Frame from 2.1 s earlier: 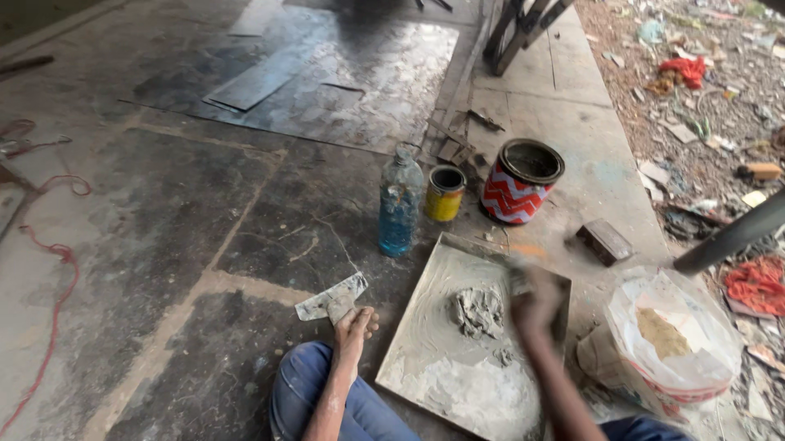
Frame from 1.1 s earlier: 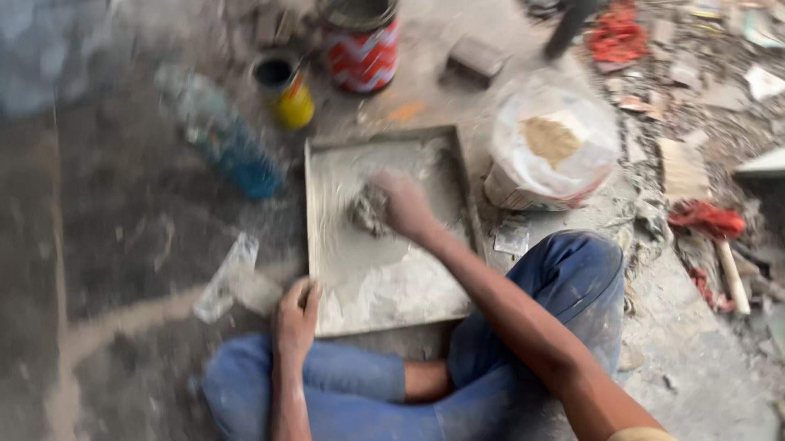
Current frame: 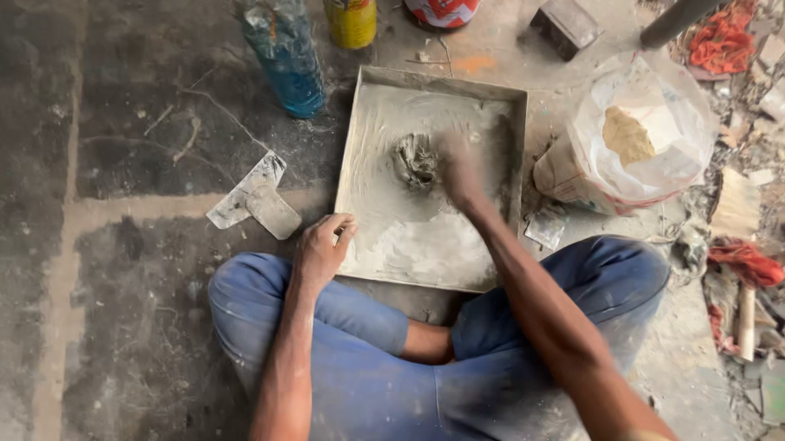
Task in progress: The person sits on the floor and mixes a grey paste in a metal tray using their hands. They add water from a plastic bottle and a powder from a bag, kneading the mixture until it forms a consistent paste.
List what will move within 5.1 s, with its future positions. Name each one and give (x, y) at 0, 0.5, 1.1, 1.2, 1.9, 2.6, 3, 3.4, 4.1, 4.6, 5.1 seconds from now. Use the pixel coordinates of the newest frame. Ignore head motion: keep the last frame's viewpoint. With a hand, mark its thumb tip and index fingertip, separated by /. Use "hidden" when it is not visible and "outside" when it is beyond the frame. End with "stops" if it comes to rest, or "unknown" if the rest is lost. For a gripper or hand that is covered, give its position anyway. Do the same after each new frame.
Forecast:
left hand: (354, 226)/(351, 217) (357, 219)/(353, 218) (355, 226)/(352, 216) (353, 228)/(351, 218) (359, 222)/(355, 213) (362, 221)/(358, 214) (359, 220)/(355, 212) (358, 224)/(355, 215) (348, 207)/(345, 200) stops
right hand: (449, 139)/(437, 146) (464, 119)/(455, 122) (616, 137)/(619, 137) (602, 134)/(605, 134) (602, 117)/(605, 117) (595, 128)/(592, 132) (587, 133)/(584, 138) (615, 122)/(612, 127) (449, 95)/(438, 99) (443, 98)/(431, 95) (454, 142)/(447, 115)

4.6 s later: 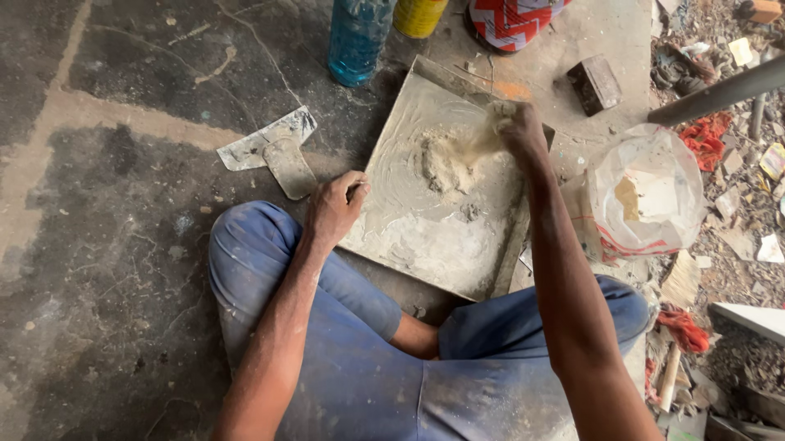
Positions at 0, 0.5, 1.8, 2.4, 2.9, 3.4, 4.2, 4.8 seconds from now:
small yellow tin can: (420, 12) (420, 12) (420, 12) outside (434, 97) (435, 99) (436, 95) (444, 55)
lump of grey paste: (449, 165) (451, 163) (436, 170) (430, 176) (443, 171) stops
left hand: (370, 181)/(367, 175) (370, 185)/(365, 176) (460, 15)/outside (462, 15)/outside (438, 140)/(449, 71) (451, 133)/(479, 87) (450, 114)/(484, 86) (466, 77)/outside
right hand: (490, 114)/(480, 107) (481, 158)/(481, 131) (431, 181)/(423, 161) (432, 158)/(425, 146) (473, 177)/(468, 166) (469, 181)/(466, 167) (485, 171)/(478, 171) (469, 145)/(455, 128)

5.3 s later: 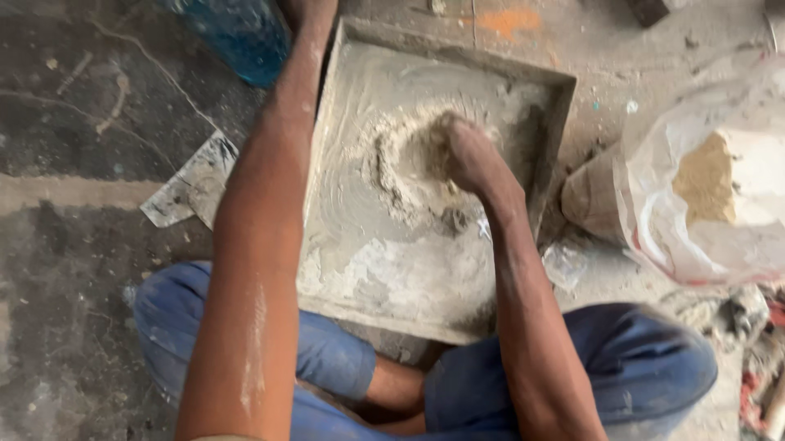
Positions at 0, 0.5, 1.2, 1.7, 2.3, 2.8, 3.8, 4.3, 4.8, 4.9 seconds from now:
small yellow tin can: (333, 1) outside stops
lump of grey paste: (423, 163) (422, 162) (405, 169) (387, 176) (388, 163) (389, 163) (388, 171) (382, 163) (408, 162) (373, 164)
right hand: (452, 142)/(429, 138) (446, 153)/(451, 142) (400, 156)/(411, 120) (379, 137)/(375, 117) (388, 162)/(435, 96) (418, 121)/(422, 111) (297, 175)/(299, 149) (374, 122)/(374, 103) (408, 140)/(417, 118) (351, 124)/(340, 118)

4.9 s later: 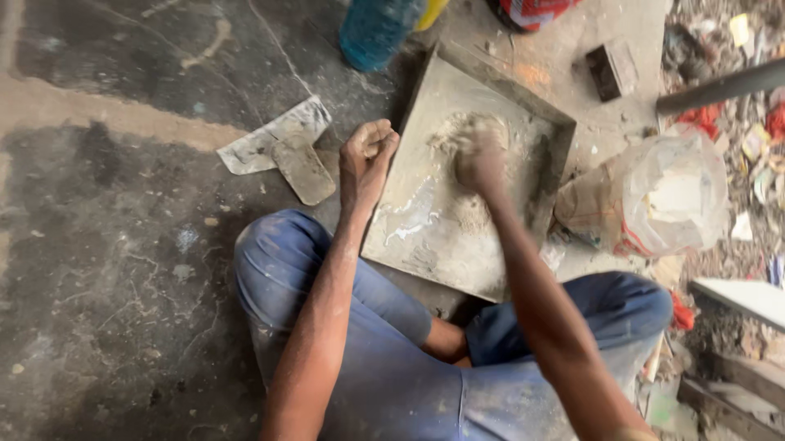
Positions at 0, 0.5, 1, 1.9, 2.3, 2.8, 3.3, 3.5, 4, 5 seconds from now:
lump of grey paste: (472, 153) (474, 154) (471, 153) (465, 158) (465, 155) (485, 168) (471, 163) (471, 160) (458, 173) (448, 153)
left hand: (402, 116)/(393, 101) (402, 119)/(393, 105) (405, 128)/(397, 116) (403, 136)/(395, 124) (397, 130)/(388, 119) (388, 115)/(380, 101) (395, 110)/(386, 95) (393, 114)/(385, 99) (403, 113)/(396, 99) (391, 124)/(384, 112)
right hand: (447, 121)/(436, 115) (488, 170)/(497, 157) (493, 103)/(497, 80) (429, 189)/(409, 172) (430, 146)/(446, 124) (482, 174)/(484, 165) (502, 117)/(518, 112) (477, 118)/(469, 101) (448, 213)/(456, 205) (431, 110)/(435, 119)

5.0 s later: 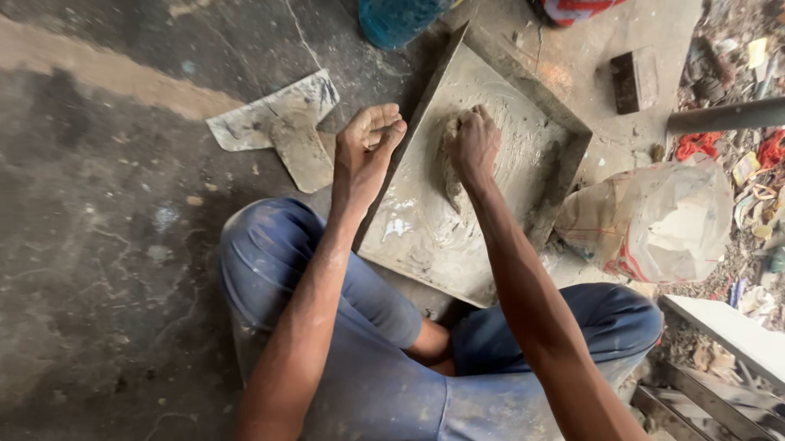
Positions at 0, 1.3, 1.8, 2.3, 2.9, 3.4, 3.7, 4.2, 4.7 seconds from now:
large red and white zigzag paint can: (579, 9) (579, 9) (579, 9) (579, 9) (579, 9) outside outside outside (588, 13)
lump of grey paste: (462, 154) (480, 172) (482, 174) (477, 170) (490, 160) (490, 160) (490, 160) (490, 160) (482, 168)
left hand: (407, 116)/(400, 100) (407, 103)/(398, 88) (402, 115)/(394, 98) (378, 126)/(371, 108) (549, 82)/(545, 36) unknown
right hand: (448, 102)/(451, 112) (482, 155)/(472, 156) (576, 163)/(616, 155) (475, 198)/(478, 170) (407, 196)/(396, 179) (433, 188)/(427, 177) (447, 185)/(439, 171) (451, 176)/(439, 162) (479, 170)/(471, 166)

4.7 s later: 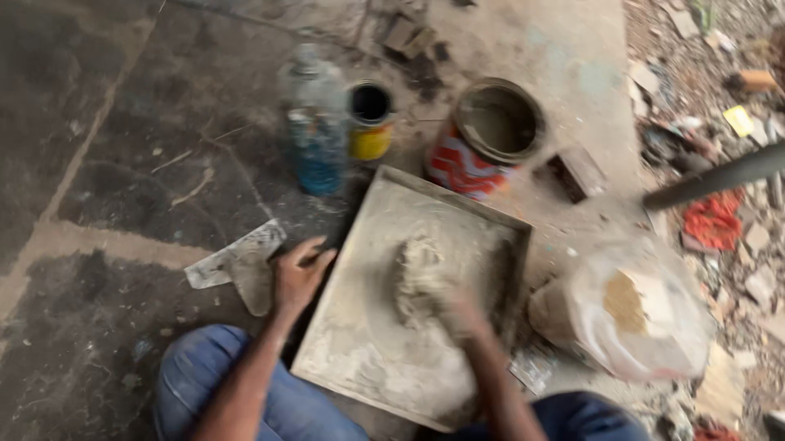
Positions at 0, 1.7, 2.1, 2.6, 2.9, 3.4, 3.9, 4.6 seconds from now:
left hand: (340, 237)/(336, 220) (363, 221)/(363, 214) (354, 227)/(351, 216) (360, 226)/(357, 216) (361, 226)/(356, 214) (363, 230)/(359, 218) (363, 228)/(359, 216) (370, 232)/(366, 220)
right hand: (422, 282)/(417, 279) (513, 91)/(496, 105) (533, 78)/(524, 89) (507, 179)/(489, 182) (470, 274)/(448, 250) (471, 238)/(464, 222) (512, 109)/(503, 98) (499, 141)/(500, 139)

